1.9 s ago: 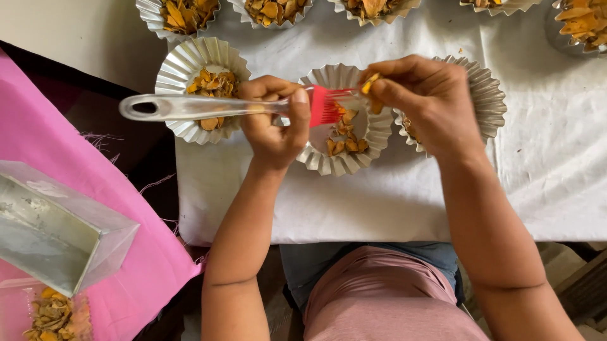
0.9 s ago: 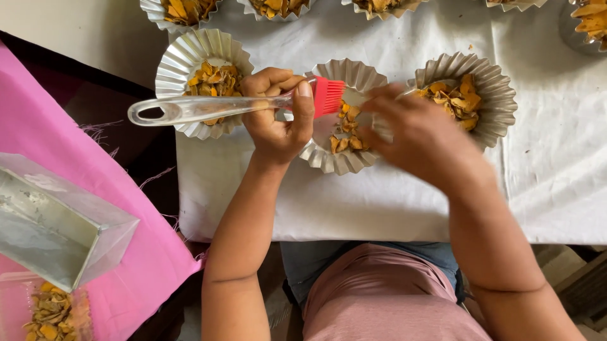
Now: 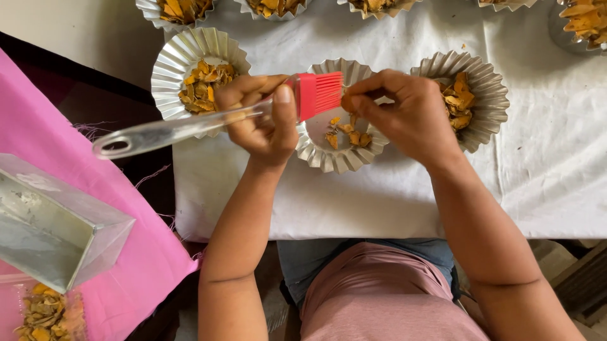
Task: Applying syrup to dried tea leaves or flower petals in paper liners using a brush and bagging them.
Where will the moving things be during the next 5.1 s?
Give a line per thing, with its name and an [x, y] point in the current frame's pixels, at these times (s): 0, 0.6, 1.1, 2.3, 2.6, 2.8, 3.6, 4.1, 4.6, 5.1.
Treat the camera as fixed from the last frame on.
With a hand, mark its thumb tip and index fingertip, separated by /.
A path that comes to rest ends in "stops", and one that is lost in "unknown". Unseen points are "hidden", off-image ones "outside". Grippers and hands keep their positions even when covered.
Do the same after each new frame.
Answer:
red silicone brush with clear handle: [226, 117] [239, 112] [277, 75] [218, 82] [222, 83] [230, 91] [244, 85] [246, 86] [250, 84] [298, 96]
dried orange petal: [349, 102] [371, 89] [414, 94] hidden hidden hidden hidden hidden hidden hidden
pinch of dried orange petals: hidden hidden hidden [337, 121] [349, 109] [363, 87] [374, 82] [382, 80] [416, 93] hidden
left hand: [290, 91]/[273, 81] [301, 88]/[285, 81] [334, 103]/[328, 93] [282, 68]/[270, 60] [285, 70]/[273, 60] [295, 83]/[282, 74] [307, 80]/[310, 81] [309, 82]/[308, 77] [314, 80]/[307, 72] [337, 90]/[332, 75]
right hand: [353, 107]/[350, 96] [377, 87]/[376, 78] [423, 82]/[422, 79] [338, 123]/[336, 112] [350, 110]/[344, 101] [356, 100]/[354, 83] [368, 94]/[365, 77] [376, 93]/[376, 76] [431, 99]/[423, 84] [419, 92]/[415, 81]

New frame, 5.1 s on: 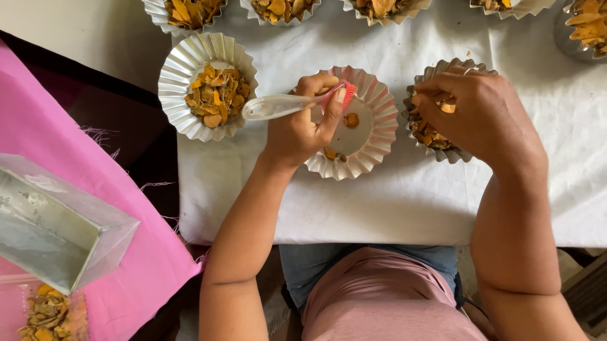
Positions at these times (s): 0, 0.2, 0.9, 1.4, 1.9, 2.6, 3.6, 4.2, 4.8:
red silicone brush with clear handle: [302, 102] [302, 103] [285, 89] [262, 92] [260, 91] [244, 114] [237, 103] [249, 106] [257, 106]
pinch of dried orange petals: hidden hidden hidden [327, 133] [319, 136] [363, 90] [434, 94] hidden hidden
left hand: [341, 96]/[336, 81] [343, 98]/[338, 87] [336, 93]/[327, 76] [317, 79]/[305, 63] [314, 77]/[300, 62] [299, 92]/[281, 84] [299, 82]/[286, 76] [308, 88]/[293, 79] [312, 90]/[298, 76]
right hand: [422, 99]/[418, 88] [428, 96]/[425, 92] [440, 97]/[419, 87] [342, 139]/[344, 118] [335, 145]/[315, 131] [361, 99]/[357, 80] [439, 93]/[444, 90] [427, 88]/[430, 85] [425, 92]/[424, 82]

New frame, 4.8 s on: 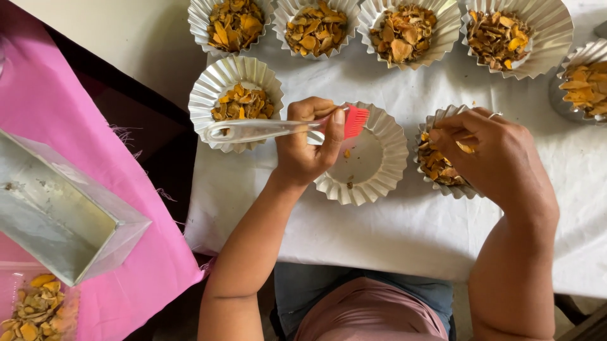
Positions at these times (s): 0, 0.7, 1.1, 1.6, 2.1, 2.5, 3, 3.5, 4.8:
red silicone brush with clear handle: [288, 127] [293, 126] [292, 127] [293, 130] [297, 132] [297, 133] [298, 134] [300, 134] [286, 134]
right hand: [437, 134]/[436, 125] [411, 142]/[413, 132] [411, 142]/[414, 141] [407, 145]/[411, 142] [404, 146]/[409, 142] [404, 146]/[408, 143] [352, 178]/[352, 159] [354, 164]/[360, 161] [468, 133]/[453, 132]

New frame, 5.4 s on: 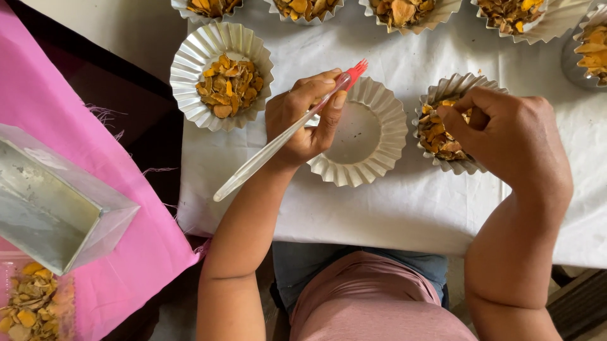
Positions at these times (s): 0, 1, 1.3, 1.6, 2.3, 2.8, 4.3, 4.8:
red silicone brush with clear handle: [294, 130] [317, 126] [318, 125] [319, 124] [324, 155] [293, 190] [284, 175] [279, 178]
fluted metal tin: [353, 132] [353, 132] [353, 132] [353, 132] [353, 132] [337, 157] [280, 184] [274, 185]
left hand: [340, 96]/[330, 84] [343, 94]/[345, 77] [345, 94]/[346, 77] [344, 97]/[345, 74] [339, 125]/[349, 105] [297, 157]/[311, 141] [340, 217]/[321, 193] [323, 207]/[300, 215]
right hand: [450, 110]/[463, 124] [446, 102]/[435, 102] [445, 112]/[432, 98] [440, 112]/[432, 104] [449, 182]/[459, 170] [375, 205]/[360, 194] unknown

